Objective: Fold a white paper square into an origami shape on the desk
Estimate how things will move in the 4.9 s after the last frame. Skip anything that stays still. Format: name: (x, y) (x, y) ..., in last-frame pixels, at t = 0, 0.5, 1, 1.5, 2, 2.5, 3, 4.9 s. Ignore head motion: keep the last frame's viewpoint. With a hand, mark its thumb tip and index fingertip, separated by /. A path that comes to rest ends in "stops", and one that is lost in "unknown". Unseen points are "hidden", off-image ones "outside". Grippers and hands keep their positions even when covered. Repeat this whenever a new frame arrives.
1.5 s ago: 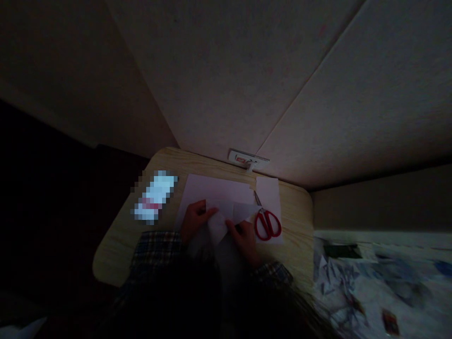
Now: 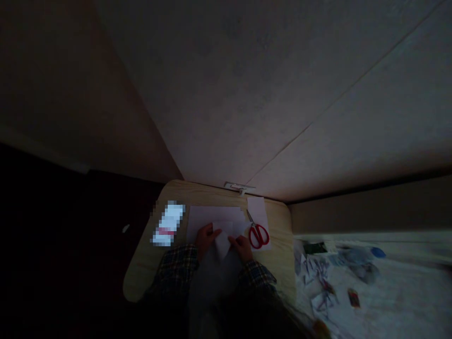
folded white paper triangle: (225, 236) (225, 236) (225, 235) (224, 233) (223, 235) (225, 237) (228, 244) (249, 223)
left hand: (222, 230)/(221, 227) (222, 229)/(221, 228) (221, 229)/(221, 228) (221, 229)/(221, 226) (220, 233)/(222, 226) (221, 235)/(222, 228) (222, 240)/(220, 234) (241, 227)/(240, 223)
right hand: (229, 236)/(233, 247) (229, 236)/(232, 247) (229, 236)/(233, 248) (227, 236)/(233, 246) (227, 238)/(230, 244) (228, 238)/(232, 244) (232, 245)/(235, 254) unknown

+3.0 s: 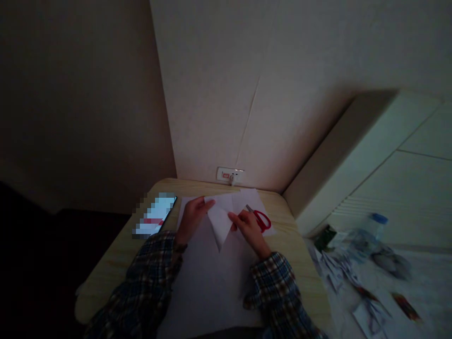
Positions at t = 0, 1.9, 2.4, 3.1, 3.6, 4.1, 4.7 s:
folded white paper triangle: (225, 212) (242, 180) (244, 195) (237, 175) (238, 171) (237, 170) (227, 177)
left hand: (216, 200)/(215, 203) (234, 182)/(233, 185) (235, 197)/(235, 200) (228, 181)/(227, 183) (229, 178)/(227, 181) (226, 176)/(224, 181) (218, 177)/(217, 182)

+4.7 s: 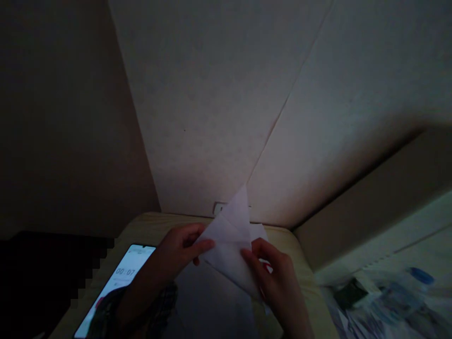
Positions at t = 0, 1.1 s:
folded white paper triangle: (232, 241) outside
left hand: (218, 243)/(215, 247) outside
right hand: (247, 249)/(250, 267) outside

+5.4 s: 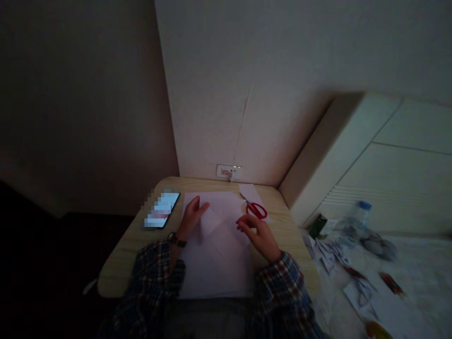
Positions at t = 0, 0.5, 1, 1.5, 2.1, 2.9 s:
right hand: (238, 225)/(236, 230) (226, 213)/(224, 220) (221, 211)/(225, 219) (222, 211)/(225, 219) (226, 210)/(228, 223) (226, 211)/(229, 224)

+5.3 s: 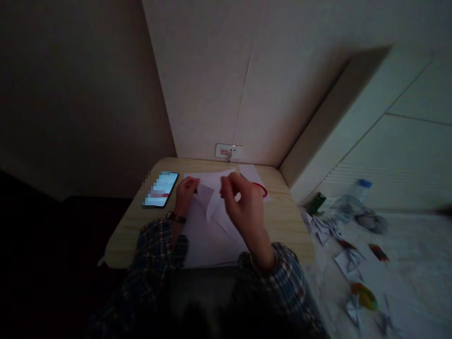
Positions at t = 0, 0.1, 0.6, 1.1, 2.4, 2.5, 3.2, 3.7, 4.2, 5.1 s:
folded white paper triangle: (213, 193) (214, 191) (213, 189) (213, 189) (219, 183) (223, 182) (226, 180) (229, 178) (224, 181) (218, 183)
left hand: (199, 180)/(197, 185) (200, 180)/(198, 184) (202, 180)/(200, 185) (207, 182)/(204, 182) (216, 188)/(215, 188) (217, 189)/(215, 189) (218, 195)/(219, 198) (216, 200)/(216, 198) (218, 196)/(215, 199) (212, 186)/(209, 192)
right hand: (221, 186)/(219, 200) (231, 181)/(229, 192) (218, 191)/(221, 192) (219, 191)/(224, 198) (227, 187)/(228, 199) (230, 186)/(230, 198) (233, 184)/(232, 197) (236, 184)/(234, 196) (232, 185)/(232, 198) (226, 187)/(228, 200)

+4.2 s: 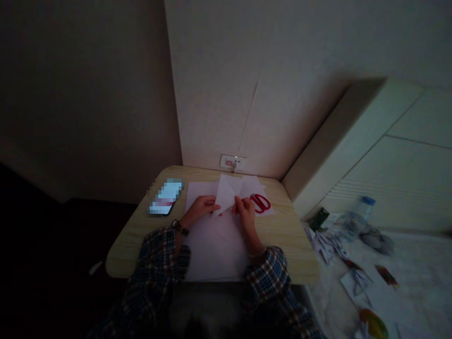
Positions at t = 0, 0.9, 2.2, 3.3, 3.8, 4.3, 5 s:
folded white paper triangle: (229, 192) (223, 194) (217, 200) (225, 202) (221, 186) (223, 188) (225, 187)
left hand: (223, 206)/(219, 209) (218, 197)/(214, 202) (209, 190)/(207, 193) (213, 197)/(211, 200) (213, 193)/(208, 197) (222, 200)/(221, 202) (225, 202)/(221, 202)
right hand: (237, 196)/(236, 210) (231, 198)/(232, 212) (224, 203)/(227, 216) (232, 199)/(233, 207) (225, 205)/(222, 208) (222, 205)/(223, 209) (225, 202)/(228, 206)

